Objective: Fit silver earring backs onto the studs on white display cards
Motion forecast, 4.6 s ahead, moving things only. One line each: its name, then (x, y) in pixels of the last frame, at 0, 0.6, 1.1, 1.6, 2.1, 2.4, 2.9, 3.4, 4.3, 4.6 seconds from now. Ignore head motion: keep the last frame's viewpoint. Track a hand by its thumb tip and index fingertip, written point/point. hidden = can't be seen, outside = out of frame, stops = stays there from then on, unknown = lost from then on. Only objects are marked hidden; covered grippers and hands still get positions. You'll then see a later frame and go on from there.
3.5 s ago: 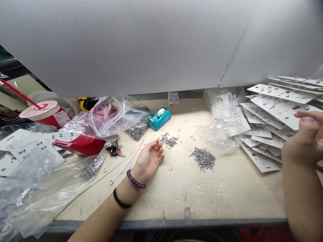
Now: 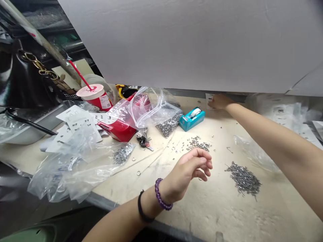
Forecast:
left hand: (207, 160)/(209, 161) (244, 217)/(247, 218) outside outside outside outside outside outside (240, 204)/(238, 207) (223, 186)/(223, 191)
right hand: (208, 104)/(209, 102) (216, 116)/(217, 113) stops

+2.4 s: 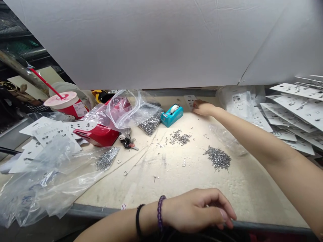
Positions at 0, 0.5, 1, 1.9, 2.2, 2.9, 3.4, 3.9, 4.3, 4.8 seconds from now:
left hand: (236, 217)/(235, 223) (230, 209)/(231, 214) (225, 201)/(225, 205) (208, 175)/(209, 179) (195, 164)/(198, 169) (184, 151)/(192, 159) (182, 149)/(192, 159) (182, 147)/(191, 157) (181, 147)/(191, 156) (179, 146)/(190, 156)

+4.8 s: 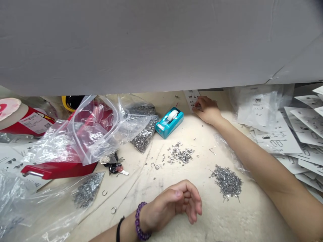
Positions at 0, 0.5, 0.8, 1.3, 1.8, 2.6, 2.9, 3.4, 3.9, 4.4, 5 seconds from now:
left hand: (183, 191)/(197, 201) (181, 189)/(197, 201) (181, 190)/(198, 202) (179, 186)/(195, 197) (179, 184)/(195, 195) (178, 185)/(194, 197) (178, 182)/(193, 194) (178, 180)/(192, 193) (178, 179)/(192, 191) (178, 182)/(193, 192) (179, 182)/(193, 192)
right hand: (195, 108)/(196, 108) (196, 108)/(196, 104) (196, 108)/(196, 103) (195, 108)/(195, 104) (195, 108)/(194, 104) (195, 108)/(194, 104) (195, 108)/(194, 104) (195, 108)/(194, 104) (195, 108)/(194, 104) (196, 107)/(195, 105) (202, 100)/(199, 102)

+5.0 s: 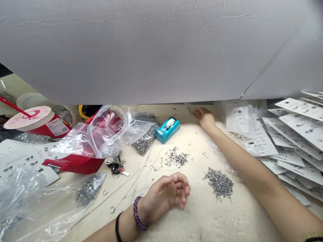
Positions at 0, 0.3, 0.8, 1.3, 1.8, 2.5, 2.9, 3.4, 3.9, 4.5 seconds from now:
white earring display card: (192, 108) (199, 112) (212, 142) (186, 160) (169, 151) (183, 162) (185, 164) (182, 163) (180, 161) (179, 160)
left hand: (174, 176)/(186, 186) (174, 177)/(187, 186) (169, 166)/(167, 153) (182, 179)/(181, 171) (175, 171)/(171, 163) (189, 185)/(183, 171) (191, 188)/(184, 172) (188, 185)/(182, 170) (186, 182)/(180, 169) (185, 181)/(180, 168)
right hand: (196, 112)/(194, 113) (203, 110)/(202, 112) (213, 134)/(218, 139) (202, 124)/(203, 130) (213, 178)/(209, 177) (211, 193)/(208, 190) (210, 186)/(209, 184) (209, 185)/(202, 176) (211, 199)/(199, 189) (206, 198)/(207, 199)

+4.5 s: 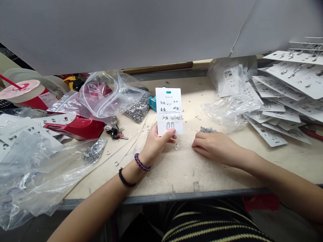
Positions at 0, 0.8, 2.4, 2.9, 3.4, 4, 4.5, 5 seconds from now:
white earring display card: (169, 112) (172, 113) (159, 113) (155, 110) (156, 112) (156, 113) (156, 115) (153, 113)
left hand: (176, 129)/(172, 123) (178, 131)/(173, 125) (171, 126)/(167, 118) (166, 122)/(163, 115) (168, 124)/(166, 117) (167, 124)/(165, 118) (165, 128)/(164, 126) (161, 125)/(160, 123)
right hand: (196, 147)/(197, 149) (190, 126)/(191, 127) unknown

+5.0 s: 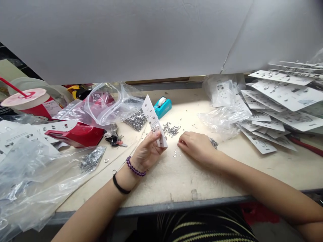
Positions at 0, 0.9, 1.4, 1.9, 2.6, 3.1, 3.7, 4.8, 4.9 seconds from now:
white earring display card: (154, 121) (164, 130) (166, 133) (172, 135) (163, 128) (162, 121) (159, 121) (173, 125) (174, 126)
left hand: (161, 133)/(160, 131) (173, 147)/(174, 143) (173, 146)/(175, 144) (178, 148)/(181, 146) (173, 142)/(174, 134) (160, 130)/(161, 124) (157, 129)/(157, 121) (172, 138)/(173, 125) (174, 139)/(175, 126)
right hand: (180, 142)/(182, 145) (178, 146)/(176, 147) (177, 147)/(175, 150) (180, 149)/(178, 149) (182, 141)/(181, 144) (179, 132)/(178, 135) (198, 138)/(199, 141) (185, 140)/(186, 138) (180, 141)/(181, 139)

